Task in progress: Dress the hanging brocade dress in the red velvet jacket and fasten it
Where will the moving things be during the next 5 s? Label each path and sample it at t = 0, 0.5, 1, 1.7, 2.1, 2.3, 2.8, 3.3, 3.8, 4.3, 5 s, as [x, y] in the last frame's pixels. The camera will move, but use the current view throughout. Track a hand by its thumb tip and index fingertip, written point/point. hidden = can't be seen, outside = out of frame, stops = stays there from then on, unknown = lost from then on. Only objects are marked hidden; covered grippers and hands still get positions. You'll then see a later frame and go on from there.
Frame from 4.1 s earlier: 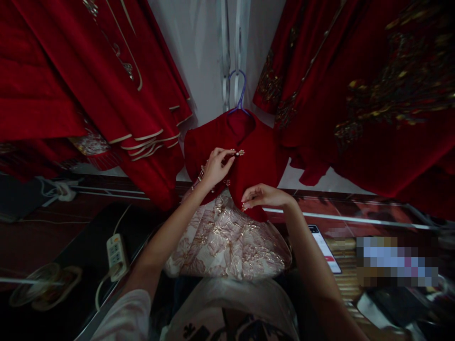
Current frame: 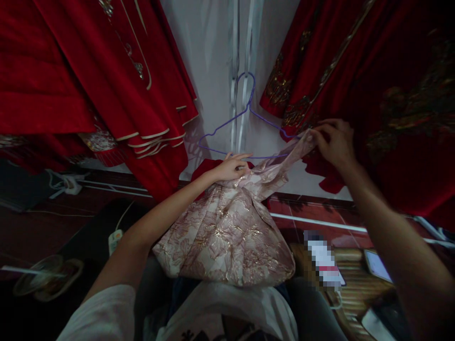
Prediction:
red velvet jacket: [204, 170] [204, 170] [204, 170] [204, 170] [194, 190] [194, 188] [188, 167] [213, 164] [206, 156] [206, 152] [240, 142]
left hand: [247, 171]/[247, 174] [207, 147]/[210, 150] [197, 149]/[200, 149] [201, 147]/[205, 149] [205, 179]/[206, 170] [200, 173]/[202, 169] [201, 131]/[200, 133] [227, 123]/[225, 119] [215, 122]/[213, 125] [210, 123]/[215, 123] [211, 131]/[212, 125]
right hand: [312, 132]/[310, 132] [294, 129]/[291, 131] [295, 127]/[293, 131] [293, 128]/[291, 133] [293, 128]/[291, 133] [293, 128]/[292, 134] [293, 128]/[291, 133] [285, 132]/[286, 138] unknown

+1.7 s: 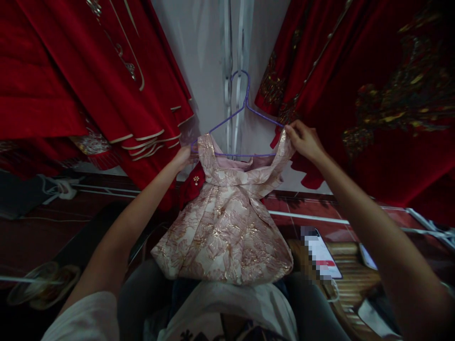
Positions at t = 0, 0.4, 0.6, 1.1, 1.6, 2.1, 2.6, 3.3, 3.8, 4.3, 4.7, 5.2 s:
red velvet jacket: [192, 185] [190, 190] [190, 189] [185, 167] [210, 164] [202, 156] [202, 152] [234, 141] [238, 146] [234, 145] [237, 143] [239, 157]
pink and gold brocade dress: [227, 221] [227, 221] [227, 221] [227, 221] [227, 222] [224, 236] stops
purple wire hanger: [244, 117] [244, 118] [244, 117] [244, 117] [242, 117] [239, 118] [238, 117] [238, 116] [240, 117] [240, 106] stops
left hand: [197, 148]/[201, 149] [201, 179]/[202, 170] [196, 173]/[198, 170] [196, 132]/[195, 133] [221, 122]/[219, 119] [210, 122]/[208, 126] [204, 123]/[210, 123] [206, 131]/[207, 125] [212, 137]/[211, 128] [200, 135]/[201, 127] [199, 138]/[197, 133] [232, 160]/[232, 155]

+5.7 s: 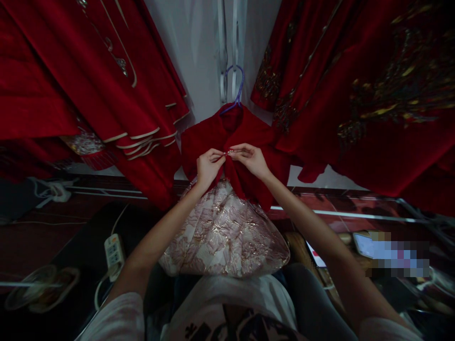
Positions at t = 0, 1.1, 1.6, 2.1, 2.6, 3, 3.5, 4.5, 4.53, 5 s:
left hand: [226, 157]/[224, 156] [229, 158]/[230, 159] [226, 152]/[232, 163] [230, 175]/[226, 179] [231, 170]/[226, 178] [204, 169]/[200, 168] [209, 172]/[204, 167] [204, 166]/[206, 165] [204, 166]/[206, 165] [209, 166]/[207, 163]
right hand: [231, 155]/[230, 150] [232, 156]/[231, 148] [239, 169]/[242, 151] [246, 173]/[244, 165] [228, 187]/[234, 176] [229, 186]/[232, 180] [221, 181]/[223, 176] [212, 165]/[212, 162] stops

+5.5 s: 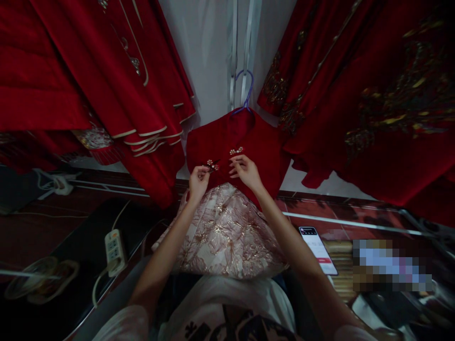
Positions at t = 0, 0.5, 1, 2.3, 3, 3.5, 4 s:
left hand: [209, 173]/[208, 169] [207, 184]/[205, 183] [211, 191]/[211, 187] [214, 188]/[213, 185] [194, 184]/[195, 181] [216, 188]/[214, 187] [214, 179]/[214, 176]
right hand: [233, 163]/[230, 161] [242, 189]/[239, 184] [238, 189]/[238, 185] [218, 183]/[218, 183] [235, 176]/[234, 176] [219, 186]/[220, 184] [224, 193]/[225, 190]

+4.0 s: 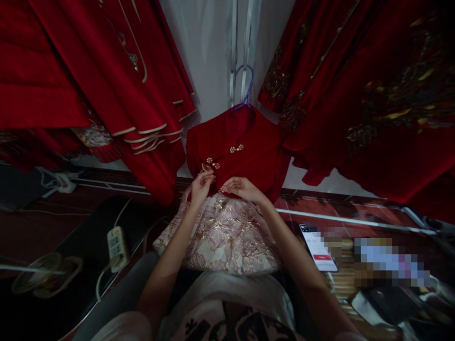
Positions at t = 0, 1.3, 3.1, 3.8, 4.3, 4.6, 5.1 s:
red velvet jacket: [238, 152] [244, 154] hidden [202, 175] stops
pink and gold brocade dress: [223, 230] [223, 230] [227, 214] [229, 214] [226, 220] stops
left hand: [214, 176]/[213, 174] [242, 152]/[241, 150] unknown
right hand: [224, 190]/[224, 187] [254, 204]/[249, 201] [293, 130]/[287, 142] [290, 130]/[289, 130] [292, 156]/[293, 159] [280, 145]/[279, 146] [314, 141]/[314, 142]

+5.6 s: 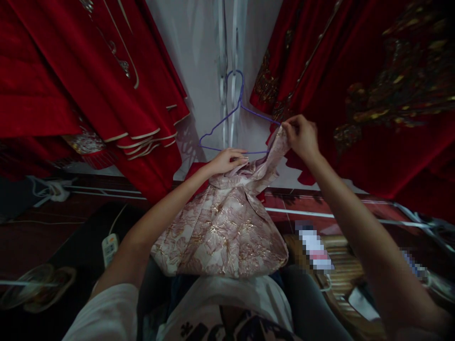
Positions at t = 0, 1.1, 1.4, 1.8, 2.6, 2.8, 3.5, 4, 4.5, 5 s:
red velvet jacket: [196, 175] [196, 175] [196, 175] [188, 183] [186, 183] [185, 181] [185, 158] [174, 165] [201, 160] [190, 159]
left hand: [247, 163]/[248, 164] [201, 134]/[203, 134] [199, 161]/[200, 156] [193, 168]/[193, 165] [194, 170]/[193, 166] [195, 173]/[193, 171] [202, 119]/[200, 122] [190, 136]/[186, 136] [225, 120]/[224, 124] [197, 132]/[198, 138]
right hand: [286, 124]/[284, 123] [278, 122]/[277, 121] [276, 122]/[275, 123] [275, 122]/[277, 126] [275, 122]/[276, 126] [275, 123]/[275, 127] [273, 124]/[276, 123] [279, 123]/[278, 125] [274, 127]/[276, 128] unknown

